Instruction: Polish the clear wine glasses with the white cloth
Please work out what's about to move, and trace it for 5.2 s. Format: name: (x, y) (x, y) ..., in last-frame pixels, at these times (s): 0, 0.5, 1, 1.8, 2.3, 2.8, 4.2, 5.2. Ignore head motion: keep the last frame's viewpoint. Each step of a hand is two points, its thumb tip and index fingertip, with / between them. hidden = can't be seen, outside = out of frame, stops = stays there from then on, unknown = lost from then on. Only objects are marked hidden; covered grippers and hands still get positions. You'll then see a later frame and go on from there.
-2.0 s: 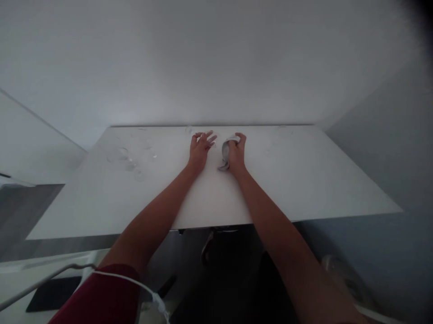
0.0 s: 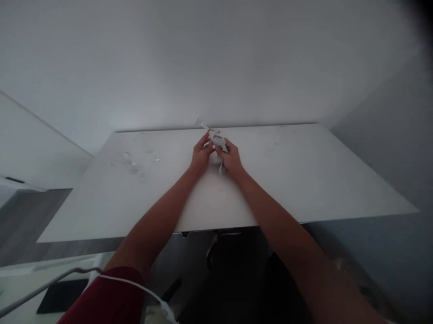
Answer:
white cloth: (219, 148) (215, 151) (219, 150) (217, 154) (222, 150) (237, 148) (223, 144) (229, 143)
clear wine glass: (208, 135) (207, 136) (207, 137) (206, 139) (209, 140) (216, 145) (202, 141) (224, 146)
left hand: (212, 139)/(211, 133) (209, 138)/(212, 134) (212, 139)/(210, 132) (212, 138)/(211, 131) (214, 140)/(212, 132) (205, 134)/(217, 135) (210, 139)/(202, 137) (220, 140)/(223, 155)
right hand: (213, 147)/(214, 139) (209, 151)/(210, 138) (212, 150)/(212, 138) (212, 149)/(213, 142) (213, 148)/(215, 141) (231, 141)/(233, 140) (235, 137)/(231, 136) (238, 134)/(233, 136)

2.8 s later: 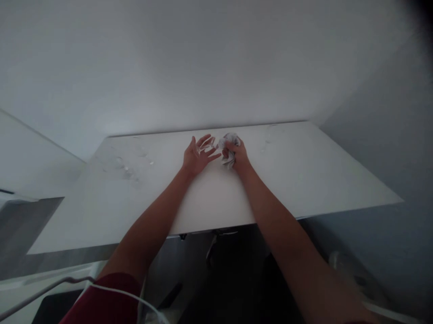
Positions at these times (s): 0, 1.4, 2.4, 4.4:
white cloth: (229, 148) (216, 144) (222, 143) (217, 145)
clear wine glass: (208, 146) (195, 142) (216, 146) (215, 150)
left hand: (197, 135)/(209, 136) (203, 140)/(195, 138) (212, 141)/(216, 156) (220, 148)/(213, 161)
right hand: (223, 141)/(225, 140) (227, 137)/(223, 136) (229, 134)/(225, 136) (222, 138)/(222, 141)

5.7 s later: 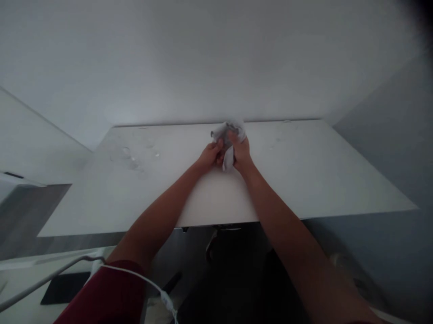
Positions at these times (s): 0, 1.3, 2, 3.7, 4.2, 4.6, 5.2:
white cloth: (228, 141) (219, 156) (219, 157) (217, 156) (216, 156) (215, 150) (225, 146)
clear wine glass: (224, 141) (214, 146) (214, 146) (213, 148) (207, 145) (203, 141) (203, 142)
left hand: (223, 135)/(222, 155) (208, 128)/(217, 134) (216, 144)/(220, 138) (219, 153)/(215, 144) (204, 134)/(203, 135) (198, 130)/(196, 131) (193, 132)/(194, 133)
right hand: (233, 128)/(225, 130) (211, 144)/(213, 143) (208, 159)/(209, 152) (210, 162)/(209, 154) (213, 148)/(214, 148) (219, 137)/(216, 138) (227, 136)/(225, 139)

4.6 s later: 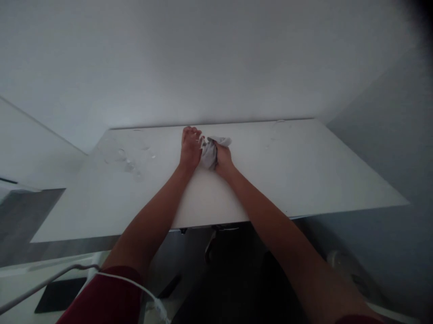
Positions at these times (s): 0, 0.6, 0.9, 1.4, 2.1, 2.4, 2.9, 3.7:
white cloth: (211, 151) (220, 147) (226, 143) (213, 153) (294, 161) (290, 152) (287, 152) (283, 161)
clear wine glass: (199, 142) (199, 143) (199, 142) (205, 142) (288, 144) (286, 137) stops
left hand: (193, 131)/(191, 132) (188, 133)/(189, 134) (191, 129)/(190, 132) (203, 133)/(201, 130) (195, 127)/(204, 134) (196, 128)/(204, 135) (199, 129)/(205, 137) (228, 155)/(214, 167)
right hand: (214, 138)/(211, 140) (222, 137)/(220, 140) (225, 144)/(222, 138) (213, 155)/(212, 154) (289, 153)/(289, 158) (283, 146)/(283, 149) (281, 148)/(283, 150) (275, 161)/(289, 160)

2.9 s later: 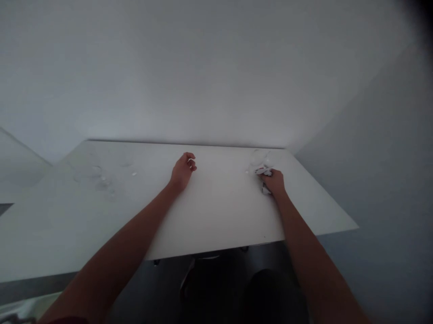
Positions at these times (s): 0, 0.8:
left hand: (186, 151)/(191, 159) (212, 178)/(197, 188)
right hand: (260, 173)/(261, 175) (254, 185)/(267, 185)

